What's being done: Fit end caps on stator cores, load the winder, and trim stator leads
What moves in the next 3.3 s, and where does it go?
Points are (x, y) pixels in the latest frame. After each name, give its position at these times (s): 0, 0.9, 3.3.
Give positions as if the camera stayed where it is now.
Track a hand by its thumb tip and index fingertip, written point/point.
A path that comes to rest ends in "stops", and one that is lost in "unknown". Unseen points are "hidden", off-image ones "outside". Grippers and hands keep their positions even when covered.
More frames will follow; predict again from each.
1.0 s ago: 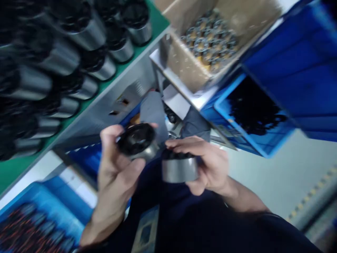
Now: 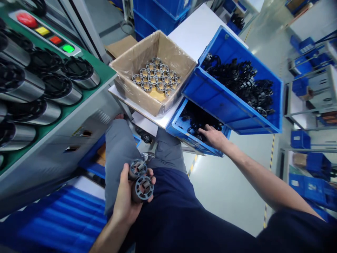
steel stator core with black end cap: (143, 189) (141, 193) (100, 191)
left hand: (131, 165)/(146, 167) (132, 164)/(142, 161) (118, 216)/(99, 167)
right hand: (198, 139)/(198, 132) (203, 128)/(211, 133) (122, 211)/(113, 177)

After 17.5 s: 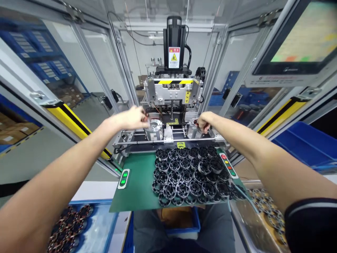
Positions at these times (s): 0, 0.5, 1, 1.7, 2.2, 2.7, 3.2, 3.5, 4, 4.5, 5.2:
copper-wound stator: (145, 116) (135, 191) (137, 176) stops
copper-wound stator: (201, 124) (154, 144) (149, 153) (143, 165) stops
unwound stator with black end caps: hidden hidden hidden (190, 199) (207, 228) (201, 215) (189, 197) (188, 199) (187, 189) (201, 118) (200, 119)
unwound stator with black end caps: hidden hidden hidden (164, 198) (186, 238) (185, 225) (183, 213) (180, 214) (180, 212) (160, 210) (164, 205)
left hand: (150, 127)/(141, 127) (137, 200)/(131, 197) (138, 184)/(136, 179) (170, 210)/(166, 207) outside (196, 249)/(188, 237) (191, 230)/(182, 221) (188, 229)/(179, 224) (186, 225)/(179, 221) (167, 212)/(161, 217) (165, 205)/(159, 206)
right hand: (189, 119)/(192, 117) (154, 154)/(158, 149) unknown

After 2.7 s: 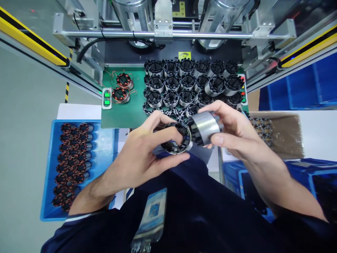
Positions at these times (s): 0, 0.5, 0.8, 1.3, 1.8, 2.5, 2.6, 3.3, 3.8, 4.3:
unwound stator with black end caps: (204, 128) (188, 108) (186, 108) (187, 95) outside outside outside outside stops
unwound stator with black end caps: (176, 138) (176, 129) (172, 131) (173, 129) (148, 126) (153, 122) (152, 123) (167, 105) (156, 100) (151, 99)
left hand: (187, 157)/(179, 149) (184, 143)/(174, 135) (180, 143)/(168, 137) (178, 139)/(169, 135) (156, 128)/(150, 132) (153, 121)/(147, 123) (150, 121)/(144, 118) (130, 77)/(147, 90) (107, 74)/(150, 93) (95, 80)/(137, 94)
right hand: (206, 141)/(202, 116) (189, 104)/(181, 94) (191, 113)/(180, 96) (190, 99)/(185, 86) outside (230, 3)/outside (224, 15)/outside (154, 117)/(138, 94) (132, 107)/(124, 91) (113, 104)/(118, 101)

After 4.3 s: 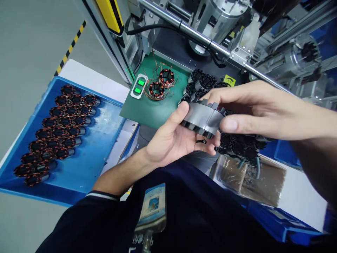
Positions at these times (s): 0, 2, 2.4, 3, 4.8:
copper-wound stator: (156, 90) (156, 90) (156, 90) (156, 90) (180, 184)
unwound stator with black end caps: (203, 118) hidden hidden outside hidden
left hand: (188, 91)/(217, 123) (155, 110)/(154, 116) (154, 109)/(155, 114) (150, 110)/(148, 112) (186, 197)/(188, 175)
right hand: (214, 140)/(206, 129) outside outside outside (204, 201)/(208, 198)

